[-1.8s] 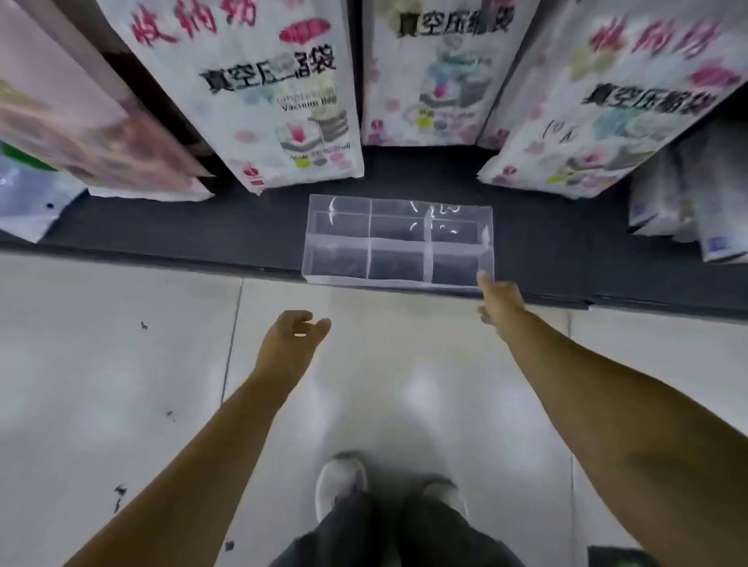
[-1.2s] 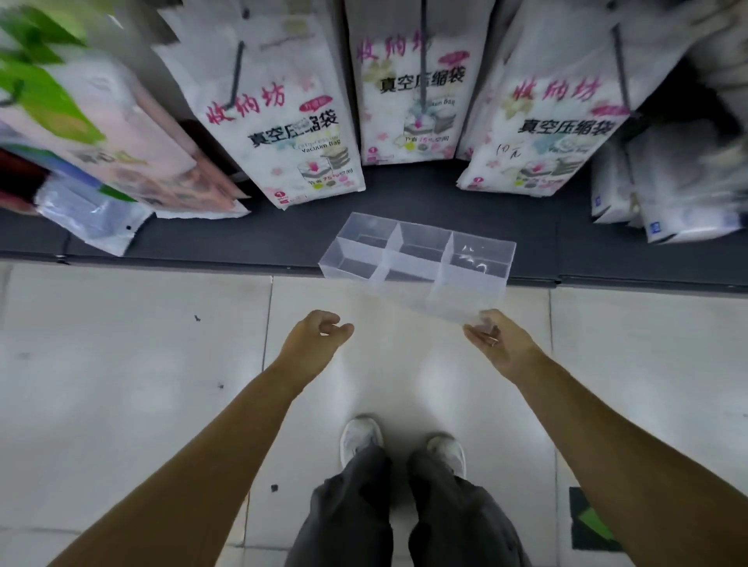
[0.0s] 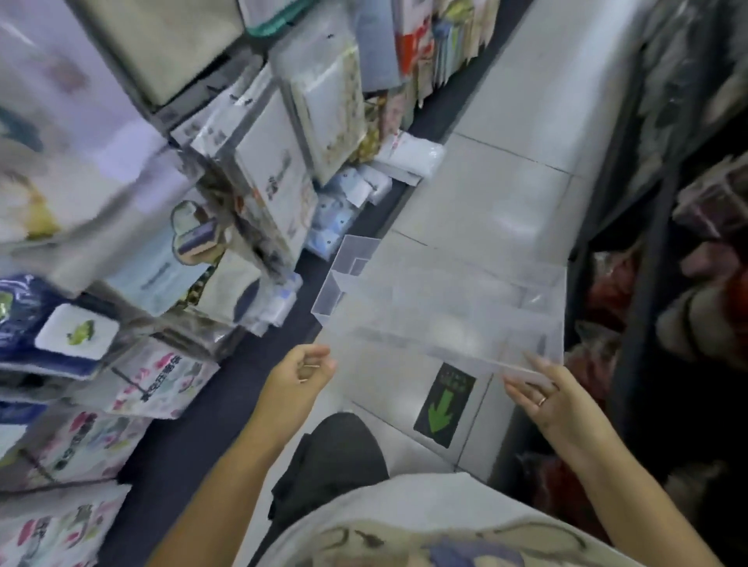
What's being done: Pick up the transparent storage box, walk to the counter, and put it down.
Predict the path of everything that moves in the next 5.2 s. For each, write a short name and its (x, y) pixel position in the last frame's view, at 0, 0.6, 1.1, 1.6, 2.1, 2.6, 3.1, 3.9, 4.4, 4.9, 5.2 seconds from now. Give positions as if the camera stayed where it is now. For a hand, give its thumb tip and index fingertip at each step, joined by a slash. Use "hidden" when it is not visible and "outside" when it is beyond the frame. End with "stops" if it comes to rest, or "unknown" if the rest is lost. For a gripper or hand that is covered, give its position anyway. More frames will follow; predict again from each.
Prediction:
transparent compartment storage box: (441, 310) (539, 104) outside outside outside outside outside outside outside outside outside
left hand: (333, 359)/(332, 350) (430, 106)/(430, 103) (530, 3)/(528, 5) outside outside outside outside outside outside outside outside
right hand: (539, 359)/(523, 353) (595, 168)/(578, 180) (653, 32)/(641, 48) outside outside outside outside outside outside outside outside

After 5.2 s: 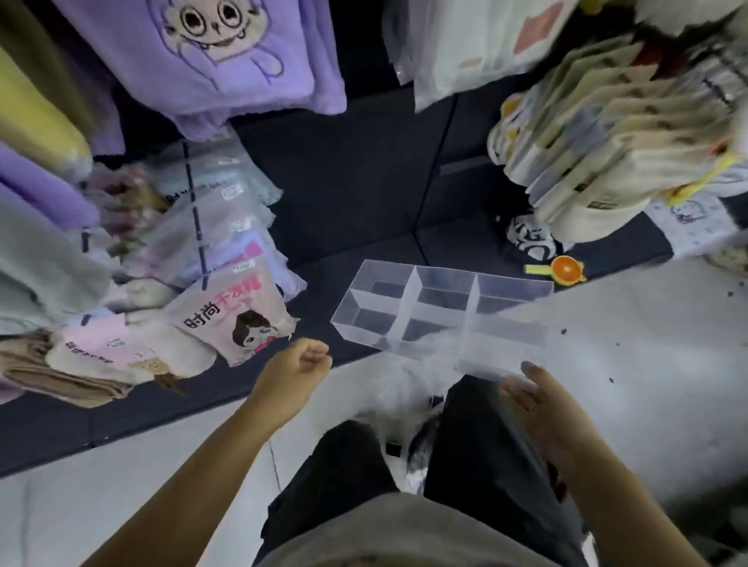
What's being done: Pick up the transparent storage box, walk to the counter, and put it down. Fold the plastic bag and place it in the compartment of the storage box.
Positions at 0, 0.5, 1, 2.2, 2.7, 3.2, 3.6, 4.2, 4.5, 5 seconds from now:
transparent compartment storage box: (443, 316) (430, 272) (399, 281) (387, 265) stops
translucent plastic bag: hidden hidden hidden hidden hidden (425, 337) (428, 333) (433, 344) (442, 331) (437, 329)
left hand: (328, 357)/(330, 348) (383, 329)/(370, 321) (395, 325)/(381, 318) (395, 339)/(386, 324) (398, 337)/(387, 326) (410, 324)/(411, 326) (398, 326)/(403, 323) (392, 328)/(381, 324) (447, 337)/(433, 322) (425, 329)/(429, 332)
right hand: (521, 365)/(516, 374) (472, 275)/(471, 274) (439, 282)/(439, 281) (384, 294)/(382, 271) (421, 361)/(413, 348) (437, 313)/(421, 318) (446, 315)/(444, 325) (443, 320)/(441, 320) (448, 315)/(441, 312) (448, 316)/(445, 318)

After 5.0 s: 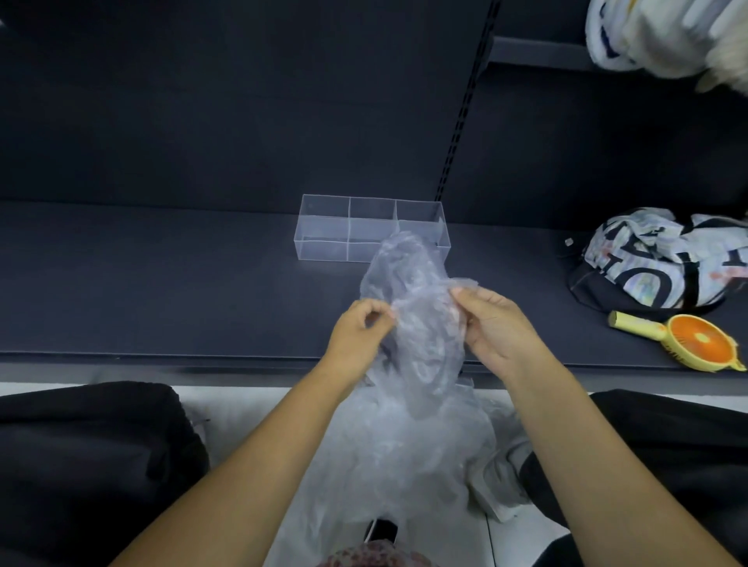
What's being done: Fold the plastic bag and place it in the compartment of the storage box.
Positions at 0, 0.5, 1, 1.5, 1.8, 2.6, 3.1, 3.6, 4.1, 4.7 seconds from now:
translucent plastic bag: (416, 316) (387, 333) (400, 345) (386, 331) (347, 324) (338, 308) (357, 307) (362, 314) (355, 313) (350, 327)
left hand: (391, 311)/(396, 317) (357, 286)/(359, 294) (353, 302)/(350, 311) (359, 290)/(350, 309) (315, 301)/(307, 314) (289, 308)/(295, 333) (296, 321)/(299, 328) (320, 334)/(327, 342) (319, 319)/(321, 331) (320, 365)/(323, 351)
right hand: (448, 290)/(440, 291) (429, 291)/(435, 283) (441, 291)/(447, 307) (410, 268)/(410, 288) (405, 326)/(404, 326) (346, 338)/(359, 329) (462, 317)/(465, 327) (460, 330)/(462, 339) (354, 317)/(352, 325) (419, 323)/(427, 321)

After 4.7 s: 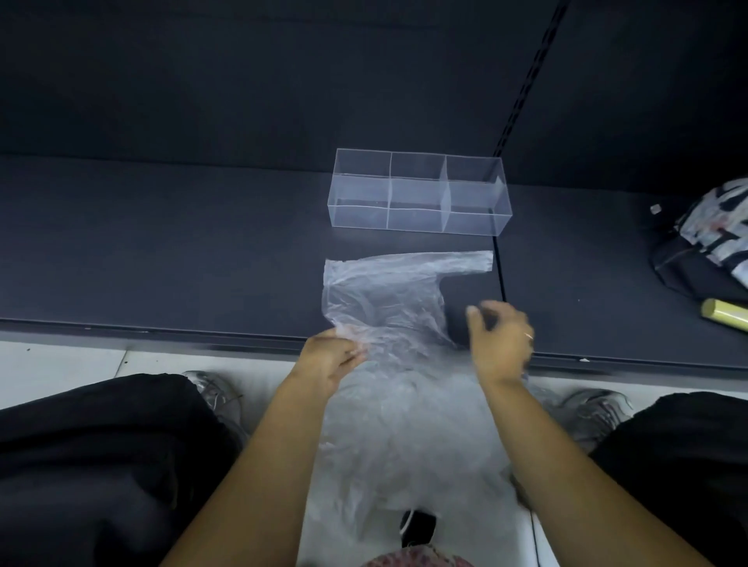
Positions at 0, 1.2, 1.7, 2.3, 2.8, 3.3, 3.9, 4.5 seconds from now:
translucent plastic bag: (392, 310) (398, 310) (391, 310) (401, 312) (399, 309) (397, 301) (389, 294) (387, 284)
left hand: (358, 352)/(361, 336) (328, 305)/(333, 289) (357, 287)/(339, 258) (358, 285)/(339, 255) (361, 282)/(338, 252) (360, 378)/(355, 340) (333, 322)/(334, 325) (327, 262)/(326, 273)
right hand: (472, 309)/(481, 306) (454, 307)/(465, 286) (420, 272)/(442, 249) (492, 257)/(493, 262) (501, 252)/(500, 255) (371, 379)/(382, 339) (484, 345)/(484, 347) (479, 258)/(479, 270)

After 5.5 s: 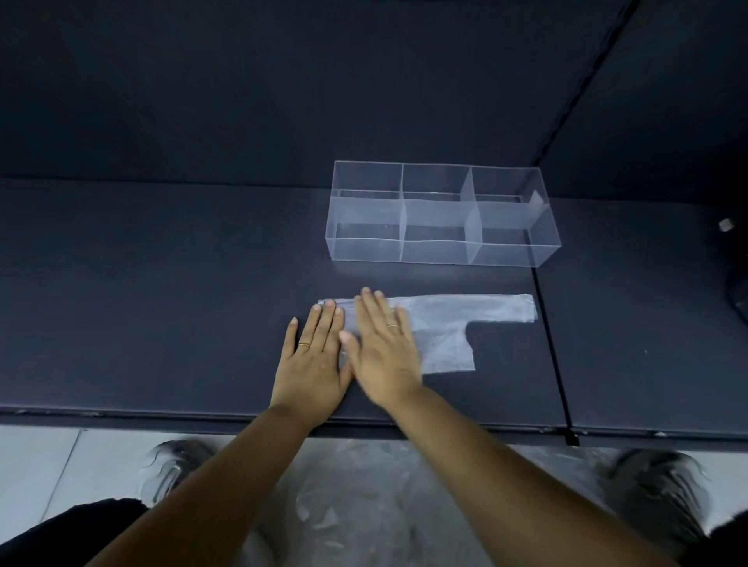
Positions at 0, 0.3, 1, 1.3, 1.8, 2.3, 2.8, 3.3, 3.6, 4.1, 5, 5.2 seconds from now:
translucent plastic bag: (418, 332) (409, 336) (411, 329) (413, 333) (408, 327) (421, 324) (425, 323) (435, 341) (447, 370) (431, 354) (432, 346) (418, 342)
left hand: (349, 351)/(335, 304) (356, 351)/(335, 304) (400, 372)/(394, 335) (386, 382)/(394, 363) (318, 332)/(321, 339) (422, 358)/(408, 318) (425, 370)/(405, 319) (418, 387)/(409, 327) (526, 444)/(500, 381) (436, 364)/(449, 366) (455, 383)/(452, 371) (469, 378)/(452, 370)
right hand: (347, 328)/(360, 292) (465, 314)/(479, 280) (470, 351)/(470, 360) (423, 406)/(425, 334) (456, 318)/(459, 335) (451, 305)/(454, 313) (511, 309)/(513, 299) (531, 357)/(530, 348) (531, 423)/(554, 428) (477, 369)/(455, 359) (471, 352)/(463, 327) (436, 330)/(435, 327)

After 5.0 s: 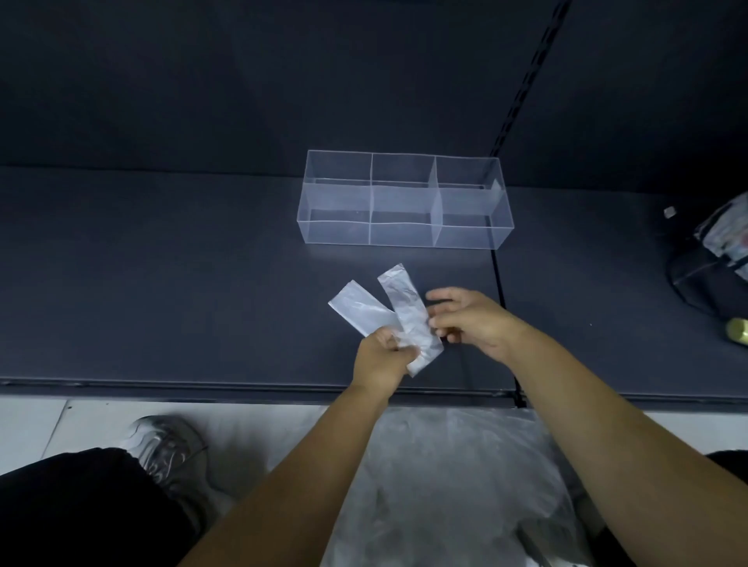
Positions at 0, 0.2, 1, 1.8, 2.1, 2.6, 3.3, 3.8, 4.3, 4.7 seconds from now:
translucent plastic bag: (395, 319) (381, 316) (382, 323) (383, 323) (387, 321) (386, 311) (385, 302) (384, 302) (388, 309) (426, 272)
left hand: (416, 352)/(413, 342) (427, 347)/(413, 341) (400, 336)/(393, 341) (400, 350)/(401, 333) (411, 392)/(398, 352) (394, 321)/(386, 327) (384, 315)/(379, 286) (388, 318)/(368, 273) (404, 315)/(352, 260) (437, 275)/(438, 257)
right hand: (429, 324)/(424, 302) (398, 304)/(397, 301) (416, 346)/(418, 337) (412, 346)/(420, 342) (415, 342)/(419, 340) (410, 343)/(396, 332) (394, 294)/(395, 299) (412, 307)/(417, 302) (400, 310)/(408, 301) (433, 265)/(432, 253)

